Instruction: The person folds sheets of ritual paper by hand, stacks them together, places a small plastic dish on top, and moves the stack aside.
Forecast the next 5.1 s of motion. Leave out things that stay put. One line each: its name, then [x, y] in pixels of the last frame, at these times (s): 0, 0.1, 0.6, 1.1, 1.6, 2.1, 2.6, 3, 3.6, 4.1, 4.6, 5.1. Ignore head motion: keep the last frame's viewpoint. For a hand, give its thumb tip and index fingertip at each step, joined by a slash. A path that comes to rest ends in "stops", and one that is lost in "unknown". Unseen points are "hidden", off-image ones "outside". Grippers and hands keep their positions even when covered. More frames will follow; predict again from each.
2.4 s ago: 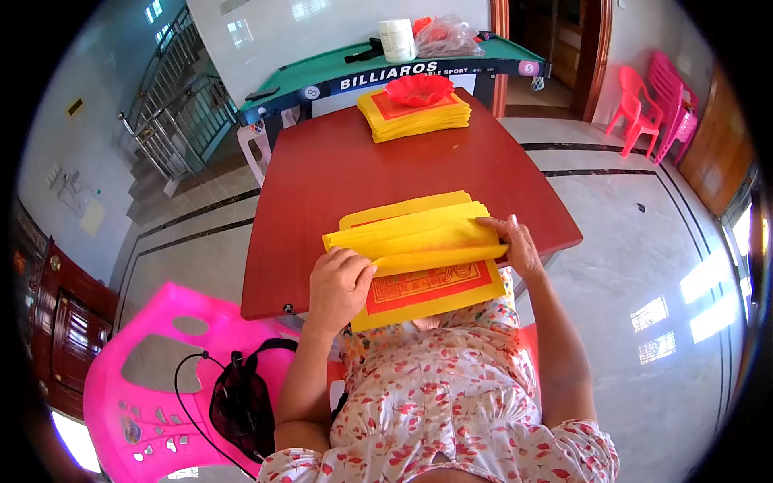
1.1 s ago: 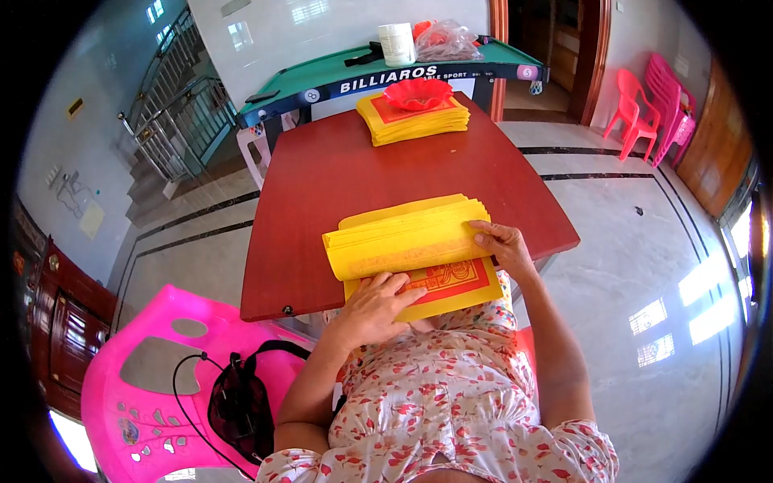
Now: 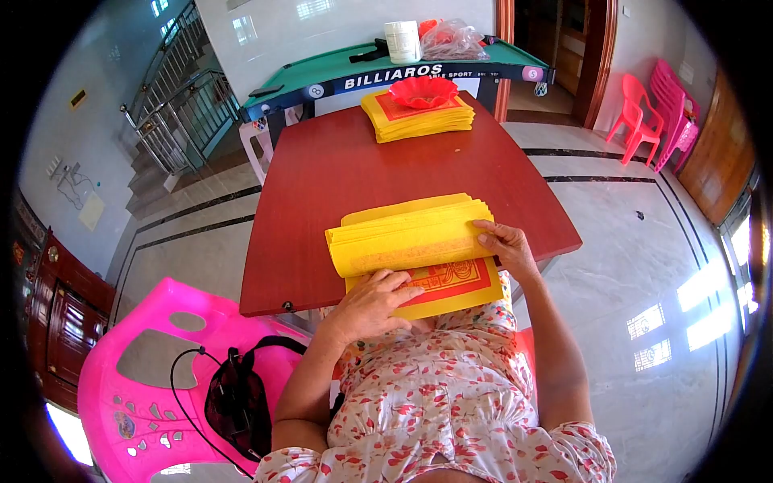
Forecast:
left hand: [404, 326]/[419, 288] [405, 322]/[418, 289] [407, 307]/[405, 301] [373, 285]/[367, 281] [365, 262]/[359, 263] [362, 255]/[358, 253] [409, 314]/[410, 297] [409, 324]/[417, 295] [406, 321]/[415, 297] [407, 319]/[415, 298] stops
right hand: [482, 235]/[473, 225] [482, 235]/[473, 225] [481, 235]/[473, 226] [482, 235]/[473, 225] [512, 219]/[479, 224] [483, 239]/[475, 233] stops

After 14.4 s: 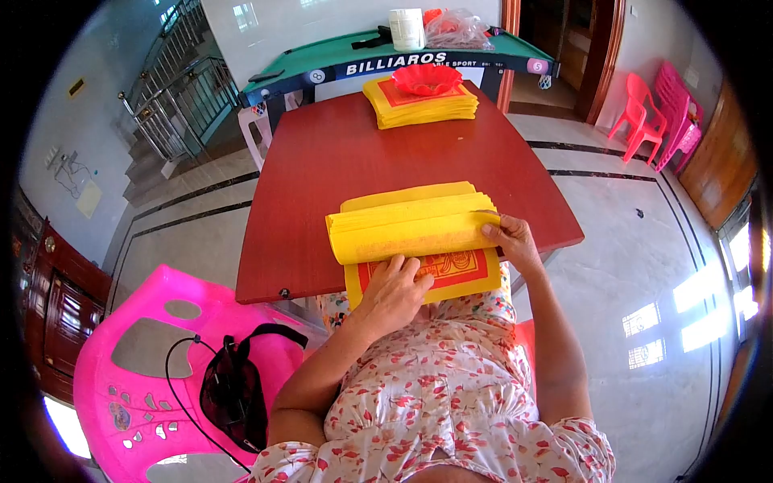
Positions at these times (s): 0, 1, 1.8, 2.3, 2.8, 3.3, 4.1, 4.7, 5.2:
left hand: [419, 297]/[422, 282] [423, 306]/[428, 280] [426, 315]/[433, 285] [426, 313]/[432, 285] [402, 291]/[398, 284] [369, 255]/[364, 253] [386, 267]/[382, 263] [416, 312]/[429, 280] [415, 313]/[428, 283]
right hand: [485, 225]/[477, 219] [486, 224]/[477, 220] [484, 227]/[476, 221] [485, 226]/[477, 222] [485, 225]/[476, 222] [501, 216]/[481, 221] [483, 227]/[476, 216] stops

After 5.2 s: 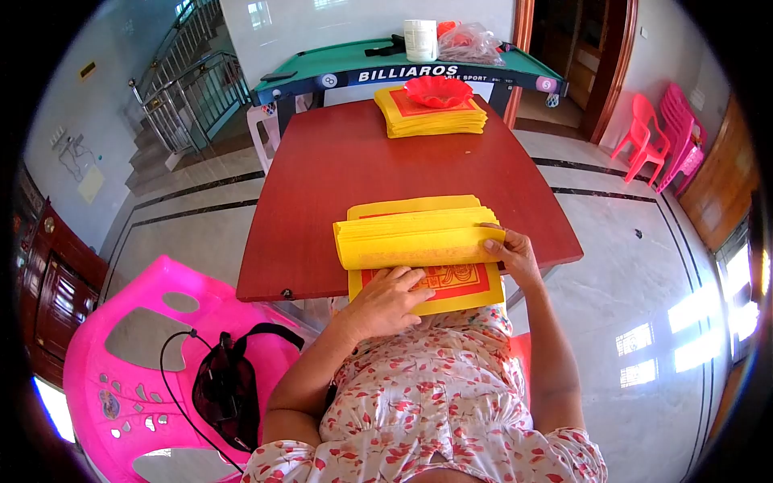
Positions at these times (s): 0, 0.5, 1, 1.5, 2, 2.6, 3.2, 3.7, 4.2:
left hand: [416, 320]/[430, 292] [418, 310]/[425, 293] [415, 309]/[416, 297] [394, 287]/[389, 284] [384, 268]/[380, 265] [382, 255]/[376, 255] [384, 254]/[382, 252] [411, 314]/[417, 292] [410, 323]/[420, 293]
right hand: [488, 239]/[480, 228] [488, 239]/[480, 227] [488, 239]/[480, 228] [488, 238]/[479, 229] [494, 237]/[481, 231] [521, 227]/[484, 229] [488, 240]/[480, 234] stops

